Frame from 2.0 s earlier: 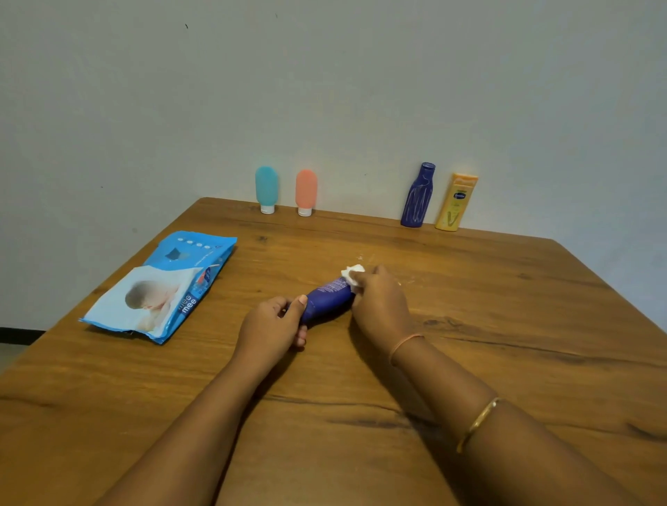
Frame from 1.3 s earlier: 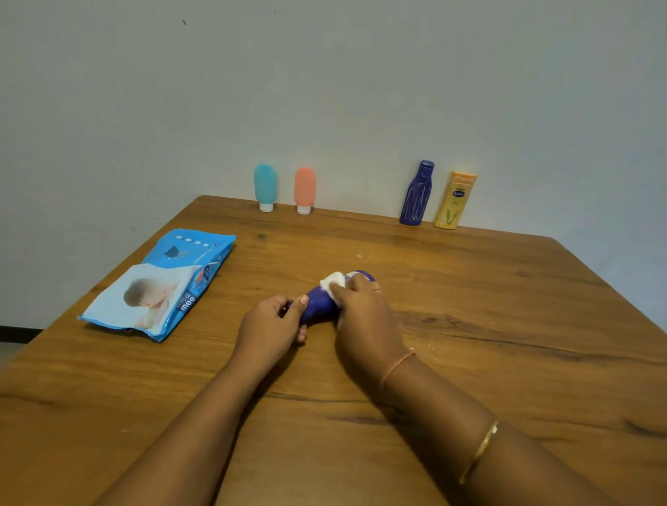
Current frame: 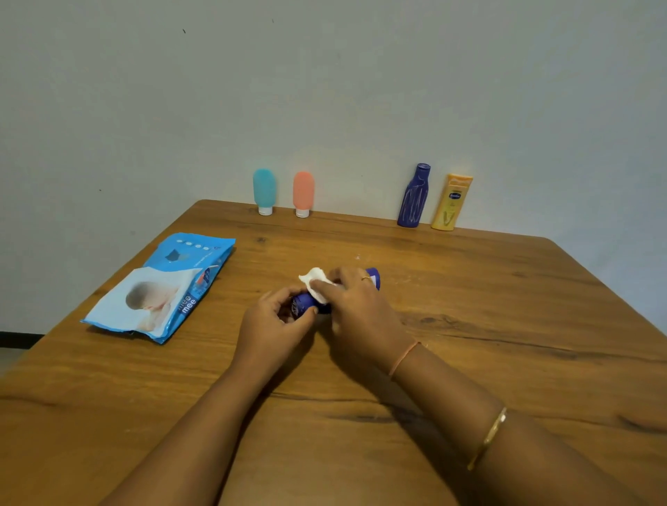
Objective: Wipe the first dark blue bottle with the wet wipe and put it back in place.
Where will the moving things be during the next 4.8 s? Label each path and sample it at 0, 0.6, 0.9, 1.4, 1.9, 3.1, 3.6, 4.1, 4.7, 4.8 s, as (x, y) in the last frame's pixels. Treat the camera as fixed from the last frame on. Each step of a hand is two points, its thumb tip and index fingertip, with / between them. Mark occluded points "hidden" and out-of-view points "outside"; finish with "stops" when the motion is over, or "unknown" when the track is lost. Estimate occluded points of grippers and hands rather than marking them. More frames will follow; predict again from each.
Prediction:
dark blue bottle: (333, 293) (328, 290) (325, 274) (350, 277) (345, 283) (354, 293) (343, 307) (339, 317) (345, 309) (349, 305)
white wet wipe: (316, 283) (339, 278) (342, 275) (376, 254) (353, 232) (361, 256) (399, 250) (349, 303) (361, 291) (369, 278)
left hand: (316, 310)/(317, 285) (314, 307)/(314, 275) (317, 277)/(304, 242) (361, 288)/(337, 234) (359, 290)/(338, 241) (368, 304)/(354, 258) (356, 323)/(359, 274) (355, 330)/(348, 269) (362, 329)/(349, 271) (365, 327)/(353, 274)
right hand: (319, 308)/(309, 280) (345, 288)/(333, 269) (338, 270)/(332, 256) (370, 256)/(368, 236) (358, 247)/(342, 216) (358, 261)/(358, 245) (403, 233)/(399, 237) (371, 333)/(363, 307) (370, 301)/(361, 288) (372, 274)/(368, 281)

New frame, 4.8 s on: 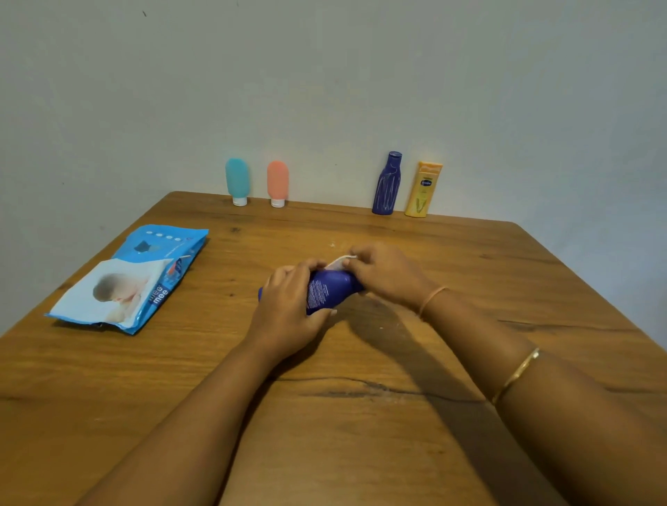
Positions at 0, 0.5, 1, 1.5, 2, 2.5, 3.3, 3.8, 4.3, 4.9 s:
dark blue bottle: (321, 289) (301, 272) (303, 279) (310, 282) (316, 284) (306, 276) (281, 269) (301, 261) (292, 255) (287, 260)
white wet wipe: (340, 262) (320, 244) (299, 221) (319, 217) (329, 246) (327, 262) (305, 278) (326, 250) (302, 224) (306, 234)
left hand: (338, 309)/(325, 259) (318, 276)/(298, 245) (323, 277)/(307, 246) (318, 270)/(321, 255) (309, 268)/(324, 256) (291, 259)/(307, 251) (263, 256)/(280, 250) (296, 279)/(287, 221) (315, 273)/(288, 234) (300, 270)/(285, 244)
right hand: (342, 257)/(339, 265) (321, 256)/(314, 232) (312, 257)/(301, 225) (327, 230)/(313, 207) (326, 250)/(313, 244) (331, 270)/(317, 246) (311, 293)/(297, 263) (306, 265)/(313, 245) (315, 251)/(303, 214) (320, 274)/(310, 239)

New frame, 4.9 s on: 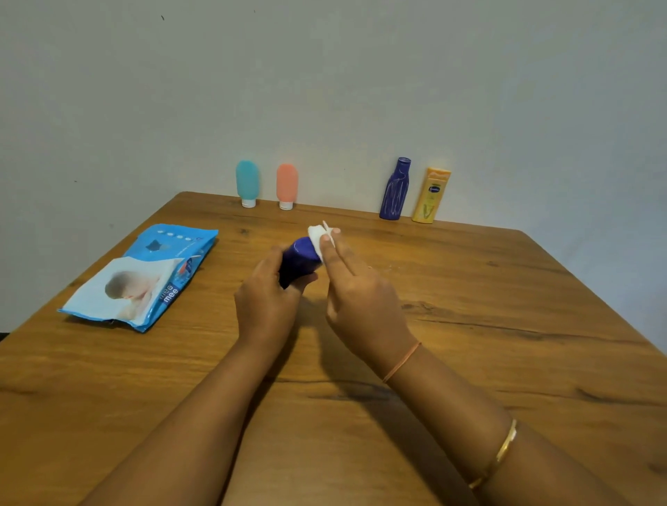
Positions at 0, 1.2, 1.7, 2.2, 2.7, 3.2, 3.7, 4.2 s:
dark blue bottle: (298, 263) (304, 272) (301, 277) (302, 269) (296, 274) (307, 263) (304, 259) (312, 252)
white wet wipe: (319, 237) (311, 244) (303, 251) (322, 246) (329, 264) (353, 271) (329, 262) (348, 255)
left hand: (311, 273)/(296, 246) (318, 279)/(308, 258) (318, 279)/(306, 269) (312, 276)/(307, 253) (288, 285)/(307, 260) (302, 257)/(300, 247) (323, 268)/(314, 256) (326, 253)/(308, 240)
right hand: (332, 277)/(323, 242) (331, 275)/(316, 235) (328, 235)/(308, 223) (314, 241)/(301, 230) (308, 263)/(310, 264) (330, 278)/(331, 263) (331, 267)/(328, 240) (343, 257)/(341, 237)

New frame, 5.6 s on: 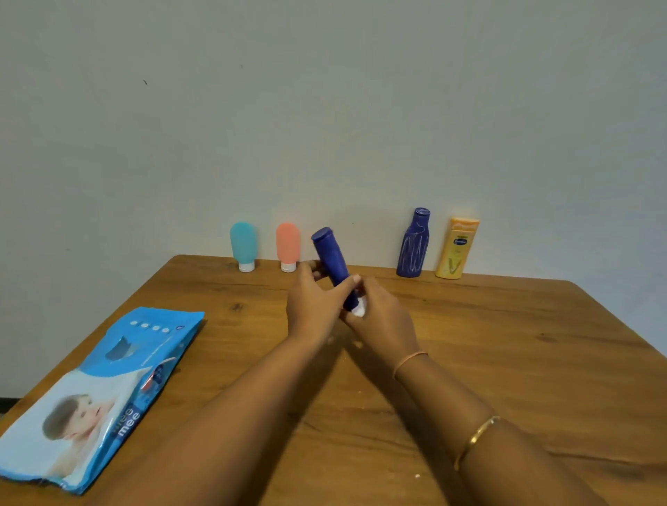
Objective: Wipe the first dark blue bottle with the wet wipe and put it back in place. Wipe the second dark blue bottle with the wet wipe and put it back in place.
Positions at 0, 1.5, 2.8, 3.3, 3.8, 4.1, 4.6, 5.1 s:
dark blue bottle: (336, 268) (330, 240) stops
dark blue bottle: (414, 245) (414, 245) (414, 245) (407, 245) (376, 268) (334, 333) (315, 436) (273, 416)
white wet wipe: (360, 307) (346, 255) (428, 261) (419, 266) (404, 287) (411, 324) (392, 355) (354, 401)
left hand: (358, 274)/(328, 258) (326, 260)/(317, 247) (405, 259)/(395, 240) (405, 263)/(398, 249) (380, 294)/(371, 279) (330, 358)/(328, 346) (293, 436)/(280, 412) (271, 367)/(255, 355)
right hand: (336, 302)/(347, 281) (334, 254)/(341, 241) (420, 257)/(434, 243) (408, 259)/(418, 249) (390, 283)/(391, 273) (403, 323)/(407, 305) (389, 351)/(399, 324) (336, 397)/(338, 378)

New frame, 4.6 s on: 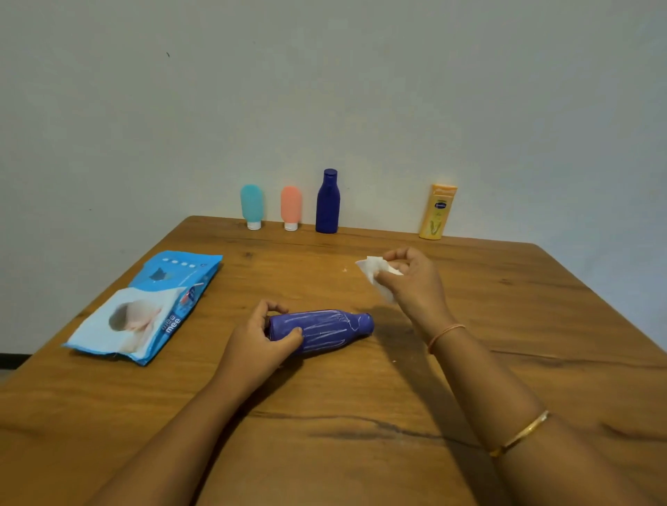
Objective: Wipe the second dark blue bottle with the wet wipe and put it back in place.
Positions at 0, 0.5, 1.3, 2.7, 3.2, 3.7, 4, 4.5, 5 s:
dark blue bottle: (318, 330) (287, 313) (336, 304) (330, 316) (325, 318) (321, 320) (330, 316) stops
white wet wipe: (377, 273) (347, 300) (367, 306) (310, 310) (313, 308) (332, 295) (311, 312) (305, 319) (310, 315)
left hand: (301, 330)/(291, 314) (286, 274)/(271, 273) (315, 336)/(301, 314) (299, 335)/(295, 311) (299, 335)/(294, 313) (300, 334)/(293, 312) (294, 333)/(293, 316) (287, 324)/(286, 311) (293, 327)/(291, 314)
right hand: (374, 270)/(383, 250) (334, 295)/(335, 287) (351, 285)/(354, 291) (314, 333)/(295, 316) (324, 317)/(310, 294) (334, 318)/(315, 297) (302, 342)/(291, 312) (293, 341)/(283, 306) (299, 343)/(286, 308)

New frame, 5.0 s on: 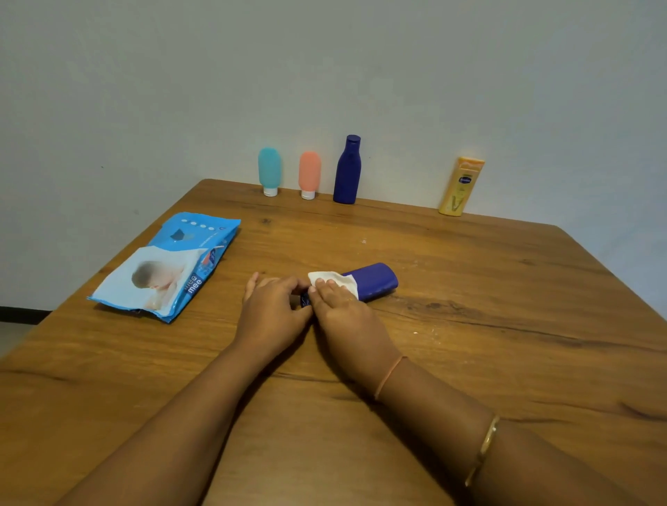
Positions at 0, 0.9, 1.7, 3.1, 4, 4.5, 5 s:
dark blue bottle: (354, 285) (357, 287) (350, 290) (347, 289) (359, 291) (357, 298) (354, 296)
white wet wipe: (333, 283) (341, 279) (373, 264) (384, 258) (352, 275) (392, 277) (391, 268)
left hand: (316, 294)/(313, 281) (321, 306)/(316, 285) (321, 305)/(316, 284) (327, 311)/(317, 285) (322, 313)/(315, 294) (332, 314)/(323, 291) (333, 319)/(316, 285)
right hand: (322, 309)/(309, 274) (323, 301)/(316, 275) (374, 282)/(357, 263) (361, 284)/(350, 257) (330, 303)/(316, 276) (371, 301)/(358, 266) (379, 288)/(361, 262)

